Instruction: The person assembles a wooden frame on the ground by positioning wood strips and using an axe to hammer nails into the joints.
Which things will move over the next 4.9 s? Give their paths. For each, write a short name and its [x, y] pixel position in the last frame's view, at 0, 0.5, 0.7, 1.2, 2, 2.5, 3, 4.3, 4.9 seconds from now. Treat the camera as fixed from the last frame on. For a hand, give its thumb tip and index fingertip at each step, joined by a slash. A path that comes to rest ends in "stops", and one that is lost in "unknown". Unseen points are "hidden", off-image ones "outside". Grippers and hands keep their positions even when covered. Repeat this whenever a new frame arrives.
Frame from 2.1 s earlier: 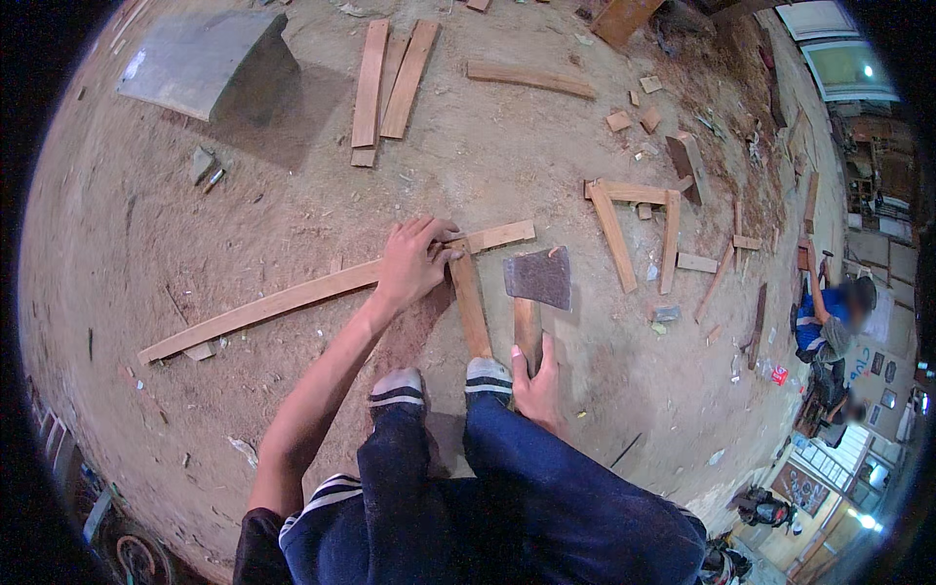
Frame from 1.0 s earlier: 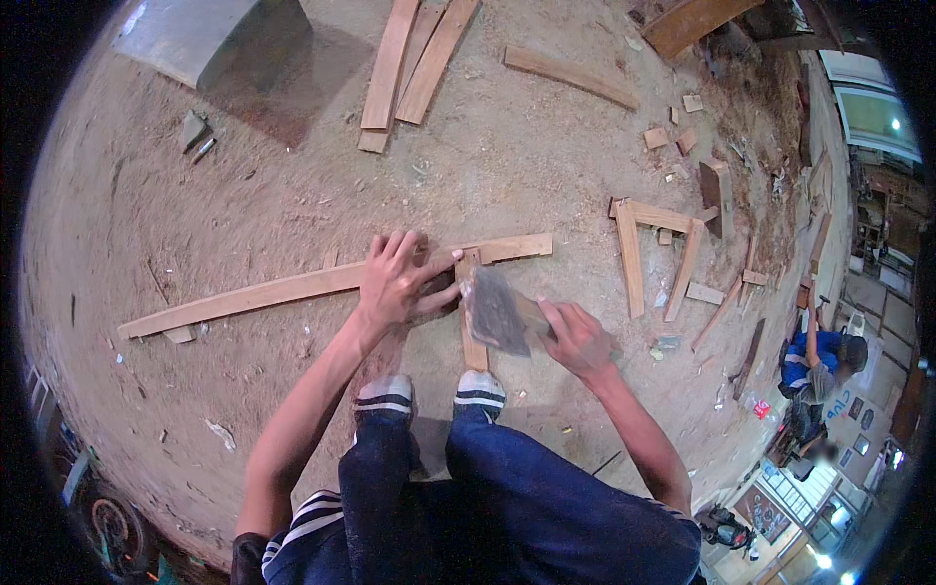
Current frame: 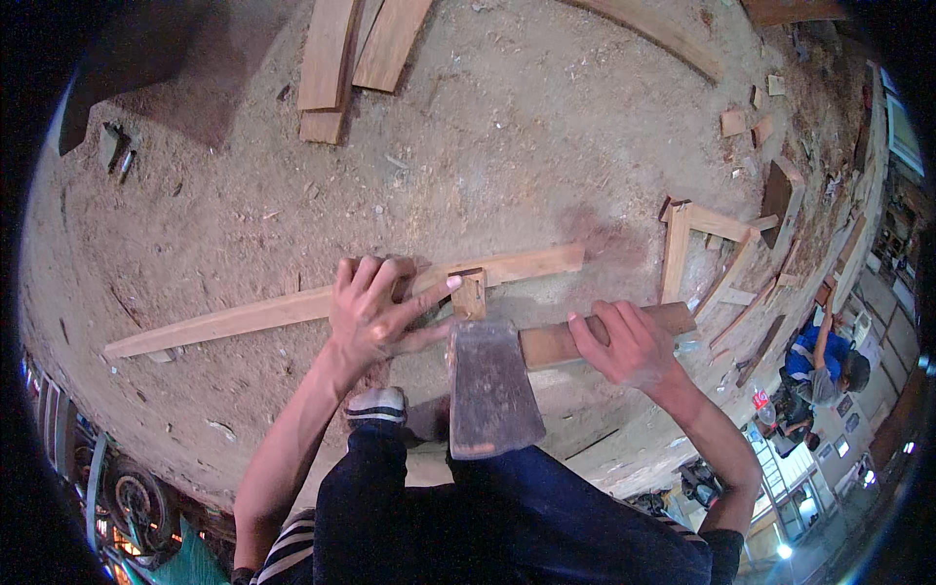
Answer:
axe with wooden handle: [534, 351] [536, 359] [534, 346] [534, 371] [535, 362] [534, 369] [531, 337] [540, 370] [531, 353]

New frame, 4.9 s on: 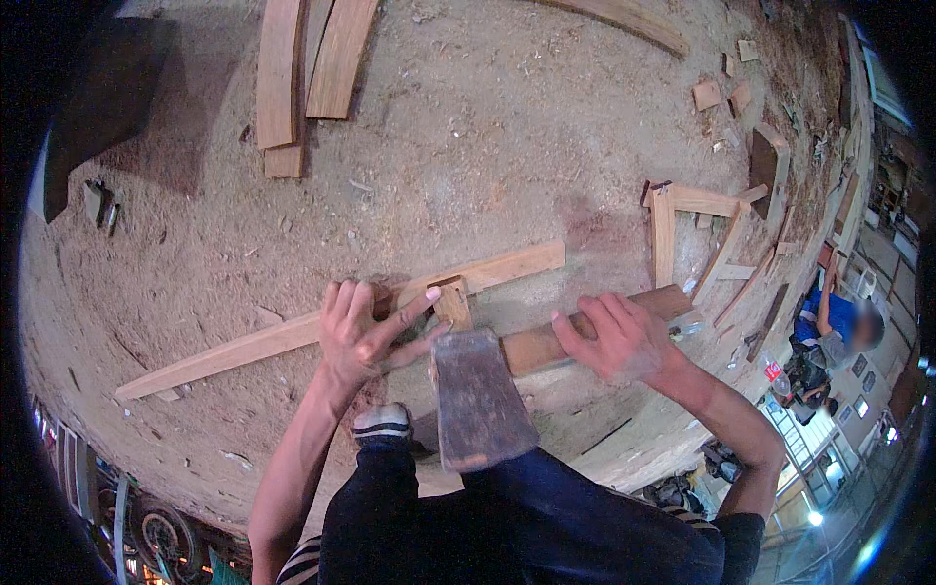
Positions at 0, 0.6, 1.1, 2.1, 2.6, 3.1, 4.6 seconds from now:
axe with wooden handle: [524, 357] [526, 362] [520, 344] [528, 409] [531, 424] [538, 406] [544, 365]
left hand: [432, 330]/[439, 293] [435, 328]/[439, 292] [435, 327]/[439, 292] [435, 327]/[440, 292] [437, 329]/[441, 291] [438, 327]/[441, 289] [439, 332]/[397, 258]
right hand: [583, 328]/[564, 317] [563, 351]/[547, 323] [549, 362]/[546, 321] [549, 382]/[543, 347] [545, 399]/[546, 362] [544, 397]/[549, 357] [541, 382]/[558, 342]

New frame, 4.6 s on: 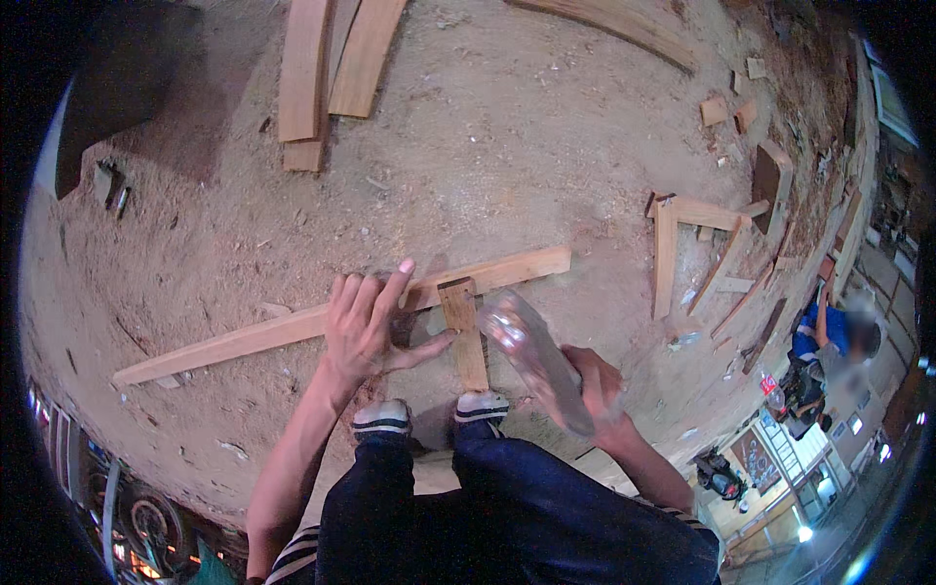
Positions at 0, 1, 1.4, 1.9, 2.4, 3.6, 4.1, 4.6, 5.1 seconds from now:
axe with wooden handle: [544, 367] [534, 355] [532, 388] [526, 383] [517, 365] [588, 294] [619, 344] [624, 378] [613, 382]
long wood strip: [317, 322] [317, 319] [319, 320] [319, 321] [317, 321] [306, 324] [312, 315] [308, 314] [299, 336]
short wood crosspiece: [465, 336] [465, 336] [465, 336] [465, 336] [465, 336] [465, 336] [465, 336] [471, 353] [466, 364]
left hand: [444, 331]/[407, 256] [445, 334]/[410, 270] [443, 336]/[407, 272] [440, 338]/[404, 274] [437, 340]/[401, 276] [454, 340]/[427, 273] [455, 302]/[437, 262] [453, 296]/[429, 256] [458, 332]/[450, 283]
right hand: [541, 384]/[559, 345] [577, 326]/[563, 314] [576, 343]/[564, 333] [574, 339]/[561, 325] [571, 339]/[557, 327] [555, 339]/[575, 319] [583, 375]/[584, 370] [586, 405]/[593, 392] [578, 408]/[581, 399]

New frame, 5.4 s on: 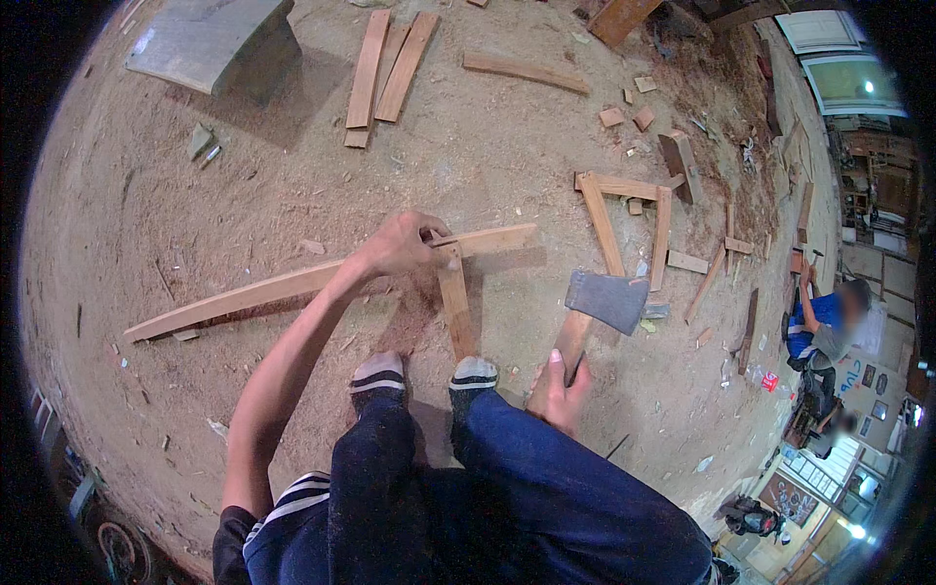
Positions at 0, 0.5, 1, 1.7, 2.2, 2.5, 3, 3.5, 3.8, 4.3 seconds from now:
axe with wooden handle: [582, 325] [538, 305] [536, 310] [518, 310] [498, 291] [516, 259] [511, 262] [507, 250] [498, 266] [492, 268]
left hand: [449, 268]/[446, 242] [432, 258]/[425, 234] [466, 285]/[430, 223] [437, 265]/[415, 226] [440, 266]/[428, 229] [441, 296]/[442, 226] [443, 260]/[436, 226] [431, 239]/[428, 229] stops
right hand: [554, 354]/[558, 351] [519, 343]/[522, 341] [517, 347]/[523, 344] [506, 351]/[518, 345] [500, 326]/[522, 308] [518, 298]/[540, 277] [515, 301]/[537, 280] [514, 290]/[530, 269] [509, 302]/[525, 280] [502, 305]/[521, 287]

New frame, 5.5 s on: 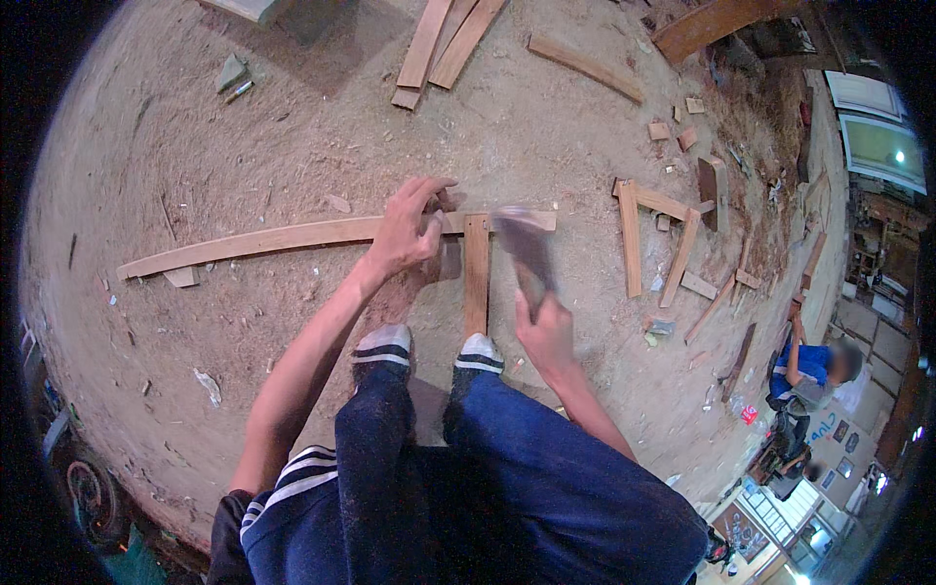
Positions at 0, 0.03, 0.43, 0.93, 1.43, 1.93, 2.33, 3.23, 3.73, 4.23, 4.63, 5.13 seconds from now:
axe with wooden handle: [529, 266] [511, 258] [589, 271] [575, 262] [505, 252] [499, 260] [516, 248] [552, 273] [497, 263] [550, 272] [577, 259] [582, 282]
left hand: [437, 216]/[452, 183] [436, 216]/[451, 182] [446, 213]/[451, 192] [432, 203]/[437, 182] [430, 202]/[438, 182] [428, 203]/[436, 185] [426, 204]/[434, 182] [421, 205]/[429, 176] [416, 202]/[423, 176] [418, 192]/[419, 172] [414, 197]/[418, 176] [589, 120]/[577, 129]
right hand: [524, 296]/[549, 282] [519, 297]/[542, 283] [546, 293]/[567, 279] [537, 292]/[563, 277] [506, 292]/[526, 278] [498, 296]/[516, 279] [511, 289]/[531, 274] [528, 291]/[545, 279] [487, 292]/[501, 277] [530, 304]/[548, 290] [552, 297]/[582, 288] [651, 373]/[677, 374]

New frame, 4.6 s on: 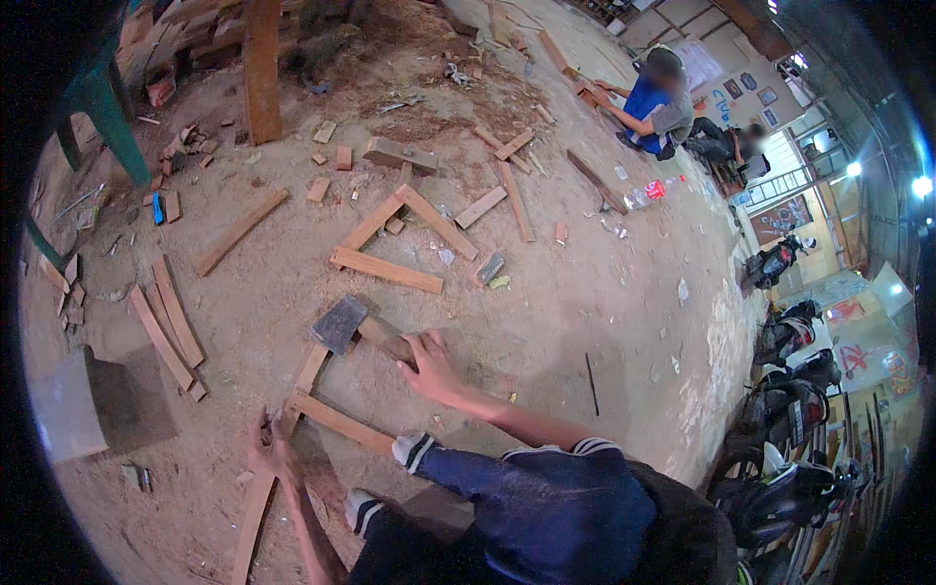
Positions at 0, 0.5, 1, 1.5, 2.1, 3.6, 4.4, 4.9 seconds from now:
axe with wooden handle: [370, 332] [388, 339] stops
U-shaped wooden frame: [373, 224] [373, 224] [373, 224] [373, 224] [325, 183] [347, 165] stops
left hand: [271, 421]/[258, 409] [233, 306]/[248, 303] [321, 265]/[303, 239] [368, 270]/[380, 246] [304, 218]/[305, 196] [525, 264]/[518, 255] [527, 270]/[527, 262] [554, 184]/[555, 187]
right hand: [401, 362]/[407, 333] [514, 307]/[531, 281] [525, 302]/[542, 282] [472, 276]/[483, 272] [504, 293]/[511, 282] [548, 281]/[542, 274] [550, 286]/[539, 280] [601, 217]/[583, 212]

